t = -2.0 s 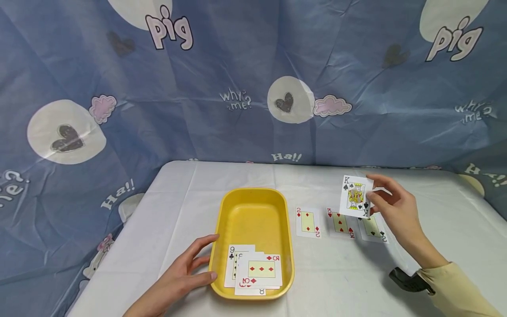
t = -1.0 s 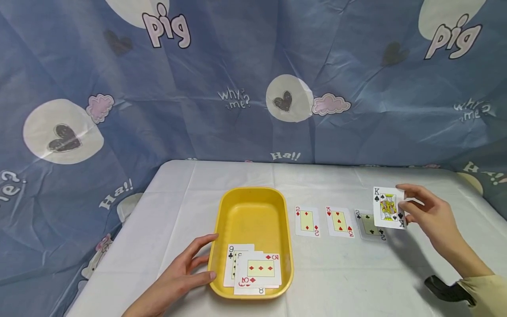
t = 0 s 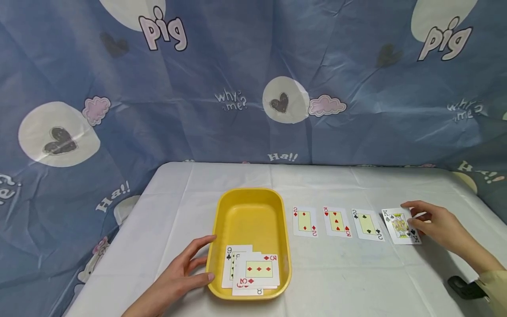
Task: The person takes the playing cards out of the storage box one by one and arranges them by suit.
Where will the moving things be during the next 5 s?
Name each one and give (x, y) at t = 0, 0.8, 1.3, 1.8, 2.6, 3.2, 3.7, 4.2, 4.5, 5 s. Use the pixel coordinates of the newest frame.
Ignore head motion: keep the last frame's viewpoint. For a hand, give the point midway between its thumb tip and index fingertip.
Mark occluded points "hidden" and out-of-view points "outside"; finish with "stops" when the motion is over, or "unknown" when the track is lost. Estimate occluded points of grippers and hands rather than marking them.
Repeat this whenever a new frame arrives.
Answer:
right hand: (399, 213) (393, 204) (357, 202) (310, 208) (246, 239) (225, 255) (229, 265) (231, 265) (234, 262) (232, 258)

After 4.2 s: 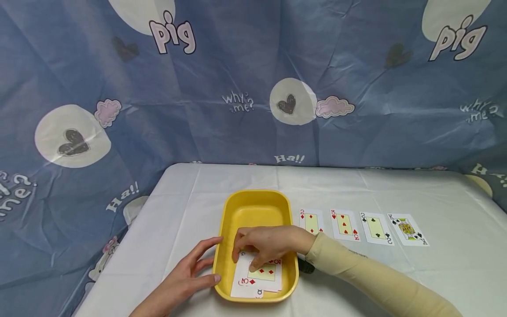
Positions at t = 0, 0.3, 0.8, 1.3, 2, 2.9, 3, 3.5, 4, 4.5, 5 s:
three of diamonds card: (261, 271) (261, 269) (257, 268) (255, 265) (253, 260) (247, 250) (246, 249) (242, 228) (253, 215) (295, 217) (317, 251)
right hand: (238, 267) (241, 263) (239, 259) (239, 254) (235, 251) (233, 237) (232, 235) (236, 213) (252, 200) (294, 202) (312, 235)

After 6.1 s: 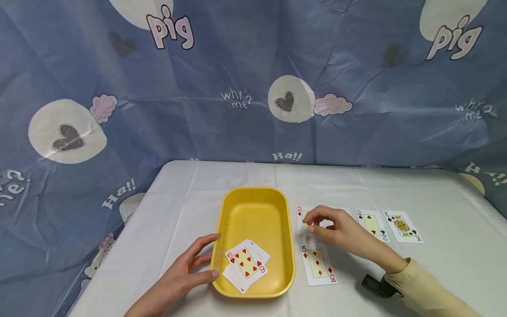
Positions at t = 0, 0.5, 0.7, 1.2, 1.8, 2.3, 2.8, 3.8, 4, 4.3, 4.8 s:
six of hearts card: (246, 262) (246, 262) (246, 262) (246, 262) (245, 265) (242, 252) (237, 222) (252, 203) (258, 202) (274, 206) (307, 215)
right hand: (301, 228) (263, 231) (247, 233) (236, 246) (236, 259) (233, 242) (232, 214) (253, 193) (261, 193) (276, 196) (308, 203)

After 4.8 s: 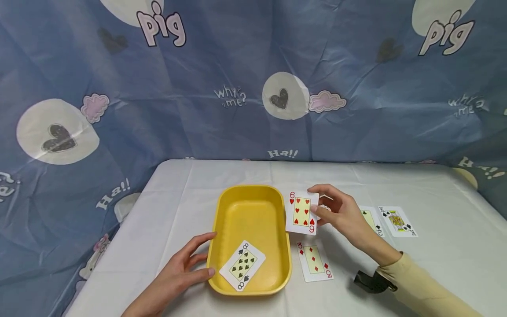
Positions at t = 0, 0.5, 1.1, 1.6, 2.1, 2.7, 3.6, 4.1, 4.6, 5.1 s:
six of hearts card: (302, 212) (329, 225) (348, 250) (351, 258) (350, 253) stops
right hand: (303, 200) (328, 212) (341, 238) (344, 246) (341, 236) (300, 234) (237, 242) (225, 247) (234, 264) (229, 253)

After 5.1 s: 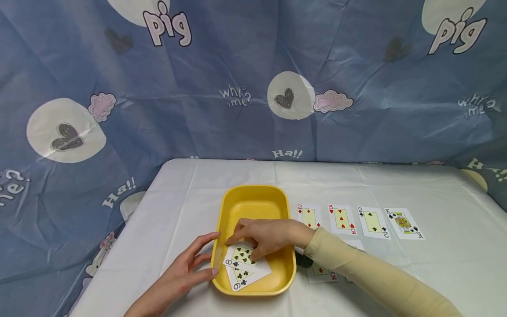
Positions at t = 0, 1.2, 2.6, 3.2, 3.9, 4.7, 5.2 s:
eight of spades card: (245, 256) (242, 231) (313, 219) (363, 234) (413, 252) (431, 267) (434, 269)
right hand: (233, 252) (237, 217) (311, 203) (358, 214) (408, 235) (424, 252) (400, 230)

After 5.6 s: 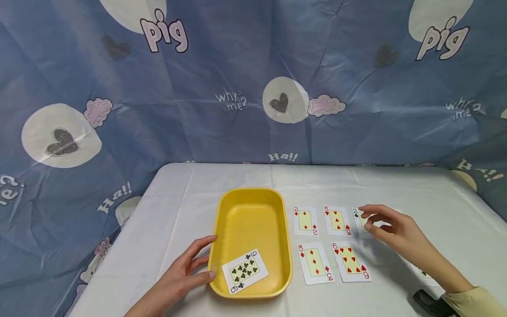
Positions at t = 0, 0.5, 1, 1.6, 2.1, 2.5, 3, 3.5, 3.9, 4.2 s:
nine of clubs card: (245, 271) (245, 271) (245, 271) (245, 271) (249, 276) (247, 267) (245, 254) (240, 237) (246, 226) (258, 221)
right hand: (357, 219) (319, 217) (270, 231) (232, 254) (231, 276) (232, 267) (230, 244) (232, 225) (247, 212) (261, 207)

